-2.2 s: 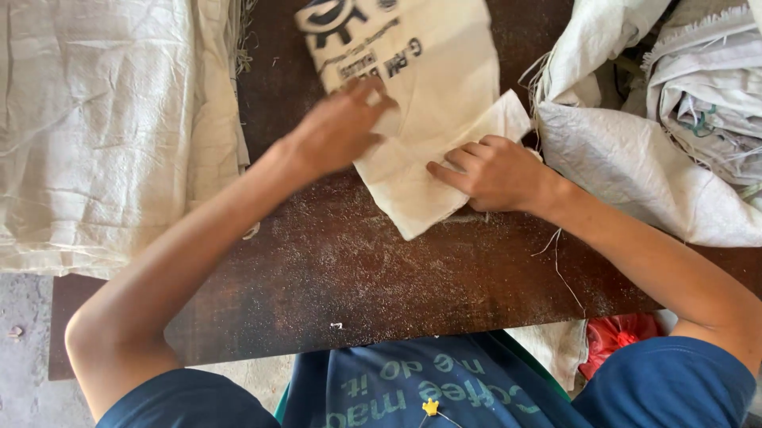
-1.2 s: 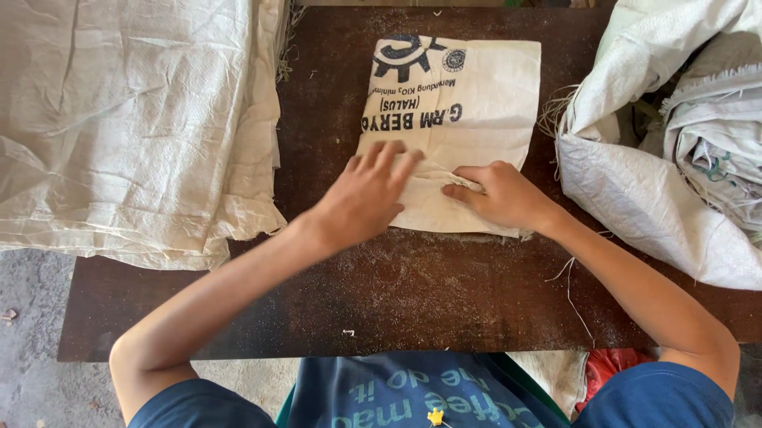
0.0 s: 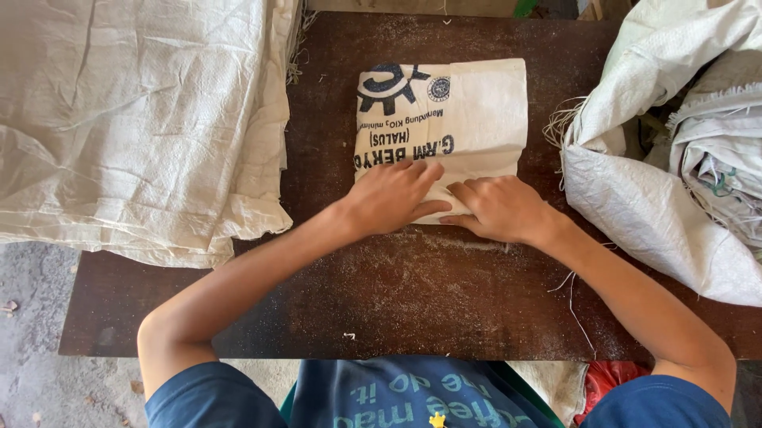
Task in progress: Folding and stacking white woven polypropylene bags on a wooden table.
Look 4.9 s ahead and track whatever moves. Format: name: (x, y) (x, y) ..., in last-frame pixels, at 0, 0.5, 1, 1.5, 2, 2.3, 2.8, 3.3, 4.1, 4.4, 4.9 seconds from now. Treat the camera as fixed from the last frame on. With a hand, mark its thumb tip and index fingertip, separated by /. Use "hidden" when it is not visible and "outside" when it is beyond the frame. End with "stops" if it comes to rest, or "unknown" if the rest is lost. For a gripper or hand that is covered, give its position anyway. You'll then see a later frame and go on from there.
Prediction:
white woven bag with dark print: (441, 145) (447, 154) (448, 154) (445, 167) (439, 176) (440, 175) (437, 172) (439, 172) (436, 156) (436, 158) (437, 169)
left hand: (447, 212)/(431, 182) (435, 223)/(430, 168) (437, 212)/(419, 171) (435, 227)/(429, 163) (434, 219)/(408, 174) (442, 221)/(423, 169) (433, 207)/(426, 160) (436, 207)/(424, 156) (432, 200)/(401, 154) (433, 206)/(399, 146) (432, 212)/(400, 153)
right hand: (442, 218)/(456, 191) (441, 204)/(450, 187) (468, 228)/(450, 171) (482, 217)/(459, 203) (445, 229)/(458, 169) (447, 218)/(454, 174) (447, 217)/(457, 178) (437, 214)/(444, 145) (439, 188)/(438, 138) (439, 194)/(443, 142) (439, 202)/(447, 146)

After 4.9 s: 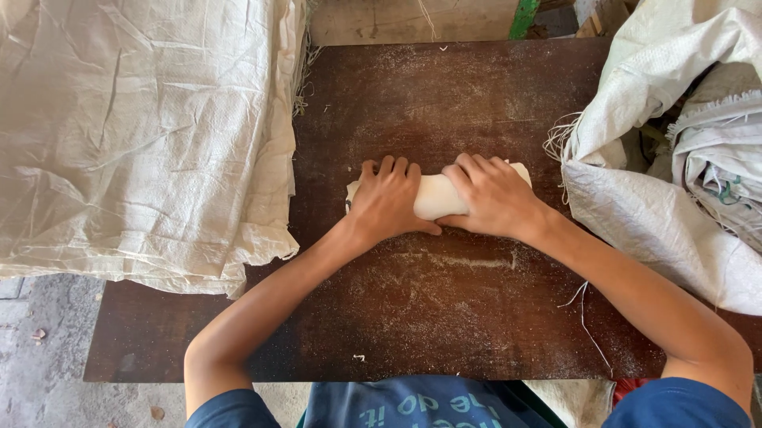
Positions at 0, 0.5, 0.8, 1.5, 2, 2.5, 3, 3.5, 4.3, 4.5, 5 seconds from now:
white woven bag with dark print: (438, 195) (453, 215) (491, 232) (719, 210) (706, 156) hidden hidden hidden hidden hidden hidden
plain white woven bag: (137, 133) (137, 133) (137, 133) (137, 133) (137, 133) (137, 133) (137, 133) (137, 133) (183, 165) (261, 164) (284, 157)
left hand: (435, 237)/(402, 181) (441, 246)/(433, 178) (489, 265)/(491, 192) (645, 121)/(689, 81) (646, 138)/(685, 126) (618, 126)/(627, 128) (525, 176)/(569, 142) (262, 197)/(238, 167) (291, 201)/(272, 184) (233, 171)/(220, 161) (195, 140)/(139, 104)
right hand: (442, 227)/(448, 173) (482, 259)/(480, 195) (518, 280)/(526, 225) (733, 286)/outside outside (700, 154)/(721, 150) (506, 210)/(525, 202) (331, 176)/(327, 154) (339, 123)/(317, 122) (388, 140)/(390, 128) (447, 146)/(438, 127)

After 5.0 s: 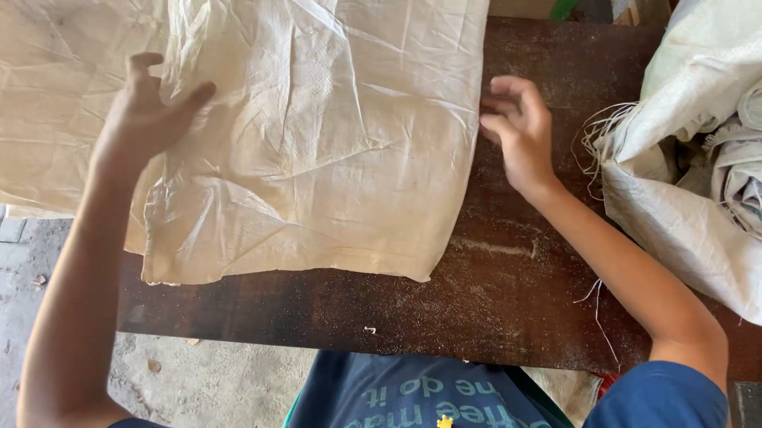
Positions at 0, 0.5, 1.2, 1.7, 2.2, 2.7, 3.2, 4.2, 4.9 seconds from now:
plain white woven bag: (316, 125) (339, 138) (489, 156) (466, 159) (479, 162) (475, 124) (485, 128) (451, 178) (468, 160)
left hand: (217, 101)/(158, 58) (215, 75)/(216, 76) (389, 151)/(385, 87) (323, 170)/(361, 130) (341, 179)/(372, 152) (348, 158)/(351, 137) (377, 161)/(336, 117) (423, 206)/(410, 178) (401, 217)/(429, 195)
right hand: (483, 122)/(475, 101) (484, 102)/(480, 100) (599, 148)/(627, 109) (601, 174)/(564, 165) (614, 187)/(569, 172) (595, 163)/(597, 145) (601, 159)/(595, 174) (488, 249)/(472, 212) (480, 241)/(484, 199)

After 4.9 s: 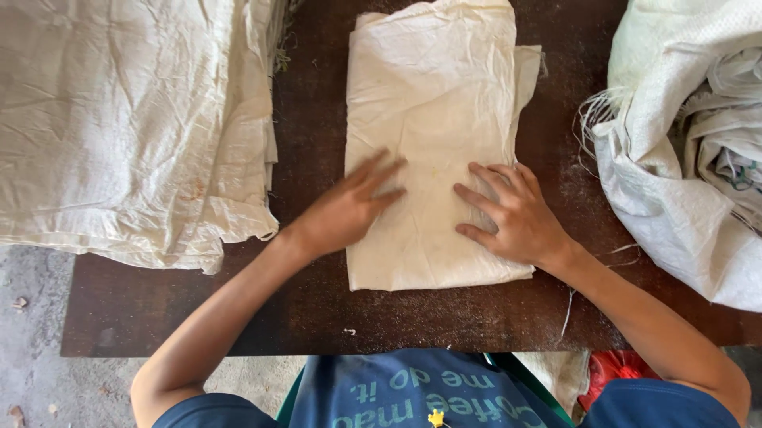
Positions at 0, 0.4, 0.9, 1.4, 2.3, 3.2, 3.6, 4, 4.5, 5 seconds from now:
plain white woven bag: (435, 149) (431, 142) (434, 125) (438, 107) (434, 117) (432, 120) (441, 139) (442, 128) (438, 132) (429, 146)
left hand: (375, 210)/(401, 186) (395, 306)/(418, 215) (382, 271)/(414, 227) (379, 230)/(416, 213) (373, 192)/(365, 183) (393, 220)/(404, 202) (408, 228)/(412, 213) (408, 237)/(420, 204) (414, 244)/(420, 212) (392, 237)/(419, 204)
right hand: (455, 231)/(457, 188) (467, 233)/(461, 203) (472, 268)/(455, 235) (470, 224)/(466, 204) (486, 209)/(482, 195) (452, 235)/(458, 202) (455, 222)/(460, 214) (452, 220)/(452, 188) (454, 217)/(453, 199) (455, 225)/(458, 205)

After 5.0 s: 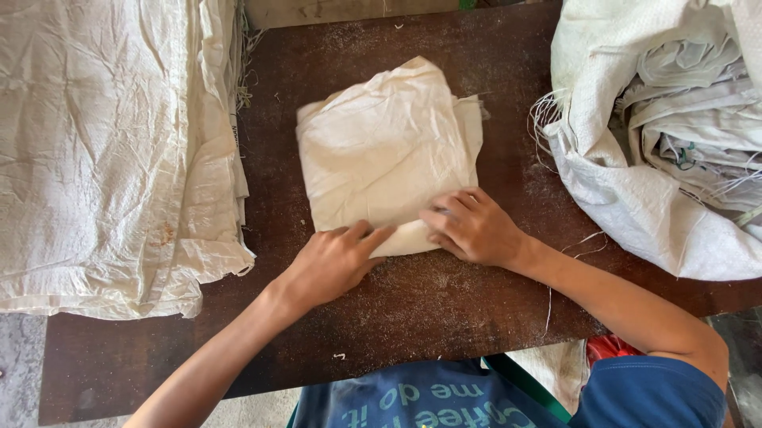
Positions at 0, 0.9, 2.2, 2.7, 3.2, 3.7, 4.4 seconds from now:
plain white woven bag: (391, 164) (390, 186) (394, 219) (387, 216) (387, 228) (398, 229) (393, 225)
left hand: (367, 256)/(388, 220) (378, 260)/(365, 228) (373, 283)/(373, 230) (361, 255)/(364, 220) (370, 278)/(369, 216) (370, 261)/(367, 207) (358, 257)/(362, 200)
right hand: (426, 236)/(426, 216) (422, 257)/(419, 221) (436, 261)/(422, 226) (437, 272)/(433, 227) (438, 261)/(415, 225) (437, 231)/(429, 214) (439, 260)/(418, 195)

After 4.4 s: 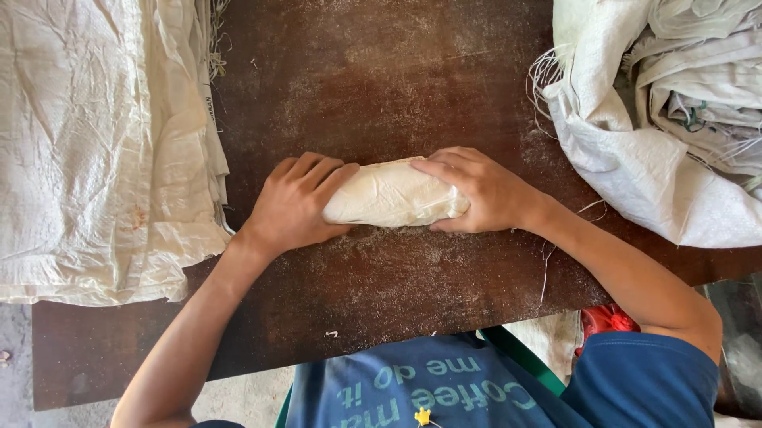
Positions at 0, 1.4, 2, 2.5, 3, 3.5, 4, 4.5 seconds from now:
plain white woven bag: (387, 195) (725, 128) (723, 97) hidden hidden hidden hidden hidden
left hand: (352, 230)/(354, 169) (651, 8)/outside outside unknown
right hand: (436, 232)/(414, 163) (726, 203)/outside (742, 148)/outside unknown

